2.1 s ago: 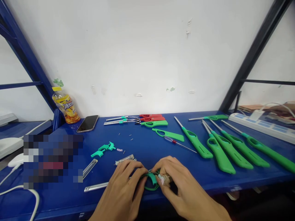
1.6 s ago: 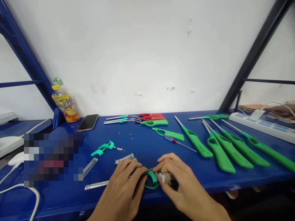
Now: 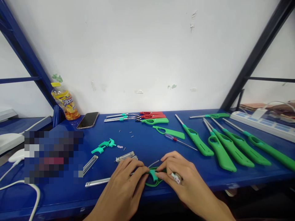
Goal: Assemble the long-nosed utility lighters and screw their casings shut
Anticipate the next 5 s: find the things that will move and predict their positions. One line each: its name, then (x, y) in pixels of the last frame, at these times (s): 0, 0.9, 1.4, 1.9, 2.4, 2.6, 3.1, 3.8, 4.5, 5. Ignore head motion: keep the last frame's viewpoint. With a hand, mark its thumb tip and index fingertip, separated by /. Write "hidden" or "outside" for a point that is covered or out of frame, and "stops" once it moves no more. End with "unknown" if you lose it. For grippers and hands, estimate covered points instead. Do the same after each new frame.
clear lighter fuel tank: (176, 177) (179, 150) (173, 160) (173, 161) stops
left hand: (144, 173)/(154, 171) (153, 159)/(160, 157) (154, 159)/(161, 158) (156, 160)/(161, 162) (157, 162)/(162, 165) (157, 161)/(163, 165) (155, 159)/(160, 161) (155, 161)/(160, 164) stops
right hand: (158, 171)/(168, 183) (174, 153)/(170, 157) (166, 162)/(167, 161) (167, 162)/(168, 161) (166, 164)/(166, 163) (166, 164)/(165, 163) (168, 163)/(166, 160) (167, 164)/(165, 161) (168, 162)/(164, 158) (168, 165)/(163, 160)

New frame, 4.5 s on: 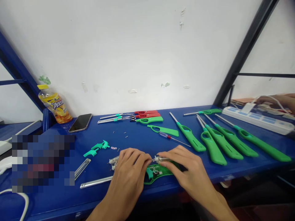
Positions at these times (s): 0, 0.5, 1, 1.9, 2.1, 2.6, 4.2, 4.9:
clear lighter fuel tank: (165, 159) (164, 161) (165, 161) (168, 164) (168, 165) (166, 166) stops
left hand: (148, 159)/(152, 162) (147, 161)/(153, 164) (147, 161)/(153, 162) (151, 179)/(154, 167) (150, 178)/(154, 167) (152, 177)/(158, 167) (150, 177)/(157, 172) (149, 181)/(155, 170)
right hand: (162, 161)/(157, 157) (161, 164)/(156, 159) (161, 163)/(156, 159) (165, 164)/(160, 166) (164, 165)/(159, 167) (166, 165)/(157, 164) (169, 166)/(158, 165) (174, 130)/(166, 131)

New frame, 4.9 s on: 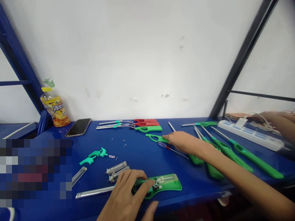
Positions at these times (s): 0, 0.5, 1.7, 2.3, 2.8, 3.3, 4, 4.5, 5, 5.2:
green long-nosed utility lighter: (145, 185) (139, 186) (137, 187) (137, 187) (137, 187) (138, 187) (140, 190) (144, 187) (142, 194) (143, 195)
green lighter casing half: (161, 139) hidden (154, 185) (154, 185) (154, 186) (155, 187) (158, 189) (164, 189) (165, 200) (165, 201)
left hand: (148, 194)/(155, 182) (118, 177)/(128, 167) (124, 183)/(136, 180) (123, 184)/(135, 181) (123, 184)/(134, 184) (121, 184)/(134, 187) (125, 191)/(137, 186) (130, 193)/(137, 176) (121, 194)/(138, 184) (124, 194)/(139, 186)

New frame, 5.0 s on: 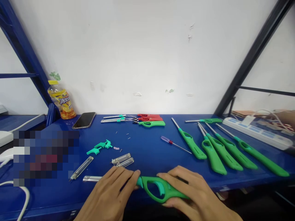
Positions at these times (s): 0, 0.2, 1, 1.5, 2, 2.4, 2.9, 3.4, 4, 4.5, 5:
green long-nosed utility lighter: (146, 184) (146, 184) (147, 180) (147, 180) (146, 178) (145, 180) (146, 178) stops
green lighter casing half: (168, 189) (168, 190) (167, 184) (167, 182) (165, 183) (165, 185) (165, 182) stops
left hand: (126, 182)/(142, 174) (129, 182)/(143, 176) (136, 178)/(146, 173) (138, 181)/(146, 173) (142, 176)/(149, 172) (139, 175)/(150, 173) (138, 177)/(146, 168) (139, 178)/(146, 168) stops
right hand: (164, 202)/(157, 179) (164, 202)/(157, 179) (161, 192)/(153, 176) (161, 192)/(154, 178) (160, 193)/(154, 174) (159, 196)/(152, 176) (159, 191)/(153, 173) stops

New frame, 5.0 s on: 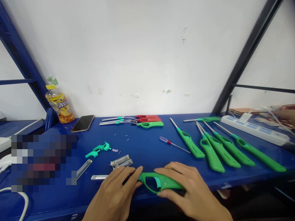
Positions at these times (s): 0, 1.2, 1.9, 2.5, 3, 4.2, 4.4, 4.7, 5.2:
left hand: (136, 181)/(144, 168) (136, 181)/(144, 168) (136, 181)/(143, 169) (137, 181)/(144, 170) (136, 180)/(140, 175) (130, 183)/(138, 181) (124, 192)/(137, 185) (123, 196)/(138, 187) (122, 197)/(136, 187)

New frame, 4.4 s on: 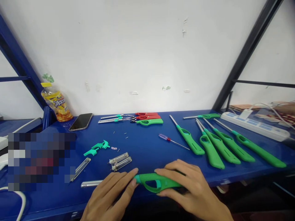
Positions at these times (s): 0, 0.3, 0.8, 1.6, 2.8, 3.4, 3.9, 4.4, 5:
green lighter casing half: (164, 182) (164, 182) (165, 182) (165, 182) (165, 181) (165, 181) (165, 181) (165, 181) (179, 189)
left hand: (123, 189)/(136, 183) (122, 194)/(136, 185) (120, 196)/(135, 185) (121, 195)/(136, 184) (124, 186)/(138, 181) (122, 187)/(137, 181) (122, 187)/(138, 182) (123, 185)/(138, 181) (127, 175)/(140, 181)
right hand: (161, 190)/(156, 172) (160, 192)/(156, 172) (161, 191)/(156, 172) (162, 189)/(157, 171) (162, 189)/(157, 171) (162, 189)/(157, 170) (162, 189)/(157, 170) (162, 188)/(156, 170) (196, 208)/(171, 188)

